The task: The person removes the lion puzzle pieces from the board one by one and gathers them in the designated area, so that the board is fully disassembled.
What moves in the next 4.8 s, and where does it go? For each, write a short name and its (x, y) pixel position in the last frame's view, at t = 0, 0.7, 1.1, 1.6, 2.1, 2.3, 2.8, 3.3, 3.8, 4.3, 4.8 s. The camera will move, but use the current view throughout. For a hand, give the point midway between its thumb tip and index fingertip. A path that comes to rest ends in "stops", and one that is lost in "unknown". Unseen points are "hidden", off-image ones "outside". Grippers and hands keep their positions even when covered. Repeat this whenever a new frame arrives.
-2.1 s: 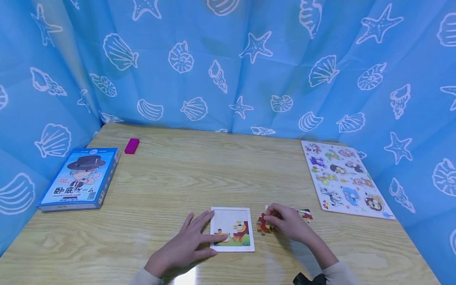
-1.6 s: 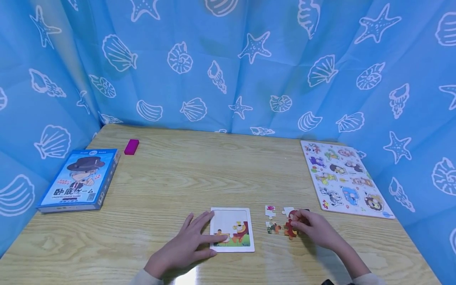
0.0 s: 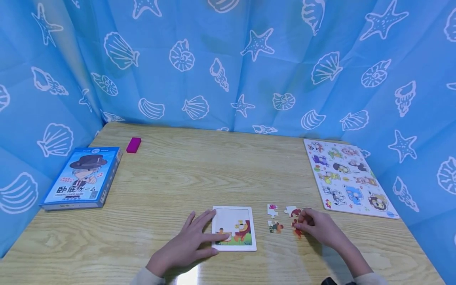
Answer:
right hand: (298, 221) (284, 209) (257, 215) (245, 221) (246, 228) (246, 227) (246, 227) (247, 217) (246, 220) stops

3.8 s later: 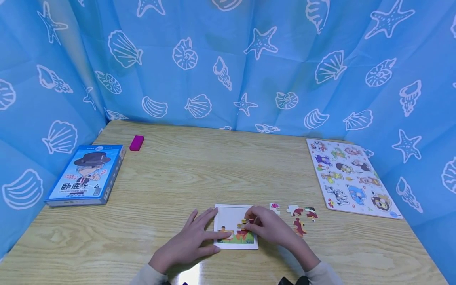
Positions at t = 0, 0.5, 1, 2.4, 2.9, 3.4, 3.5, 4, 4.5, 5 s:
lion face puzzle piece: (244, 224) (244, 224) (245, 223) (290, 210) (314, 220) (315, 226) stops
right hand: (248, 219) (246, 222) (248, 220) (291, 203) (317, 213) (318, 219) (319, 221) (320, 213) (284, 205) (237, 218)

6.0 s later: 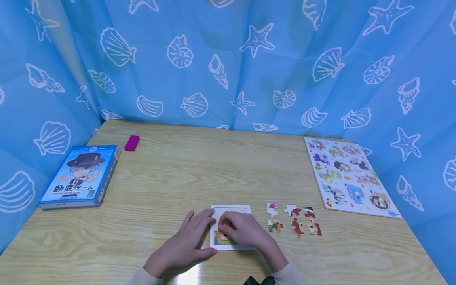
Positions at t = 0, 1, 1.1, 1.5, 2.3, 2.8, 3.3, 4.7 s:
orange cub corner puzzle piece: (220, 237) (220, 237) (220, 237) (220, 237) (220, 237) (221, 237) (223, 235) (279, 244)
right hand: (224, 223) (224, 224) (224, 224) (223, 226) (224, 225) (224, 224) (228, 219) (276, 231)

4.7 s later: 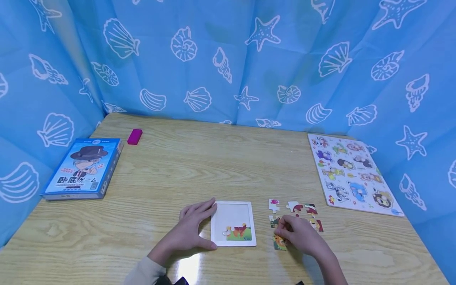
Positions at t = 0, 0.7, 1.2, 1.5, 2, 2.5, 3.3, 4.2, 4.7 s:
right hand: (278, 228) (273, 219) (243, 223) (241, 222) (237, 222) (238, 223) (238, 220) (238, 223) (237, 225)

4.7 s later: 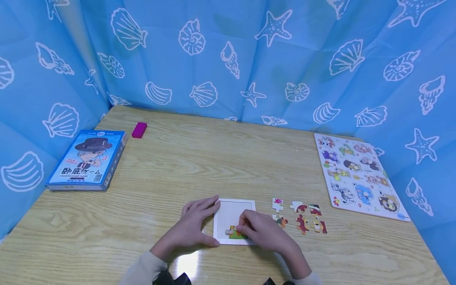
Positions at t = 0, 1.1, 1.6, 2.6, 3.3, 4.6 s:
lion legs and grass puzzle piece: (234, 232) (269, 231) (304, 237) (305, 243) stops
right hand: (240, 223) (272, 222) (304, 227) (308, 234) (305, 228) (249, 226)

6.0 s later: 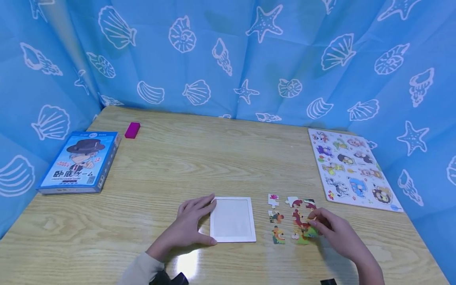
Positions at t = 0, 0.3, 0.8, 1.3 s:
green bush corner puzzle piece: (310, 230) (321, 238) stops
right hand: (308, 216) (318, 224) (319, 225) (320, 227)

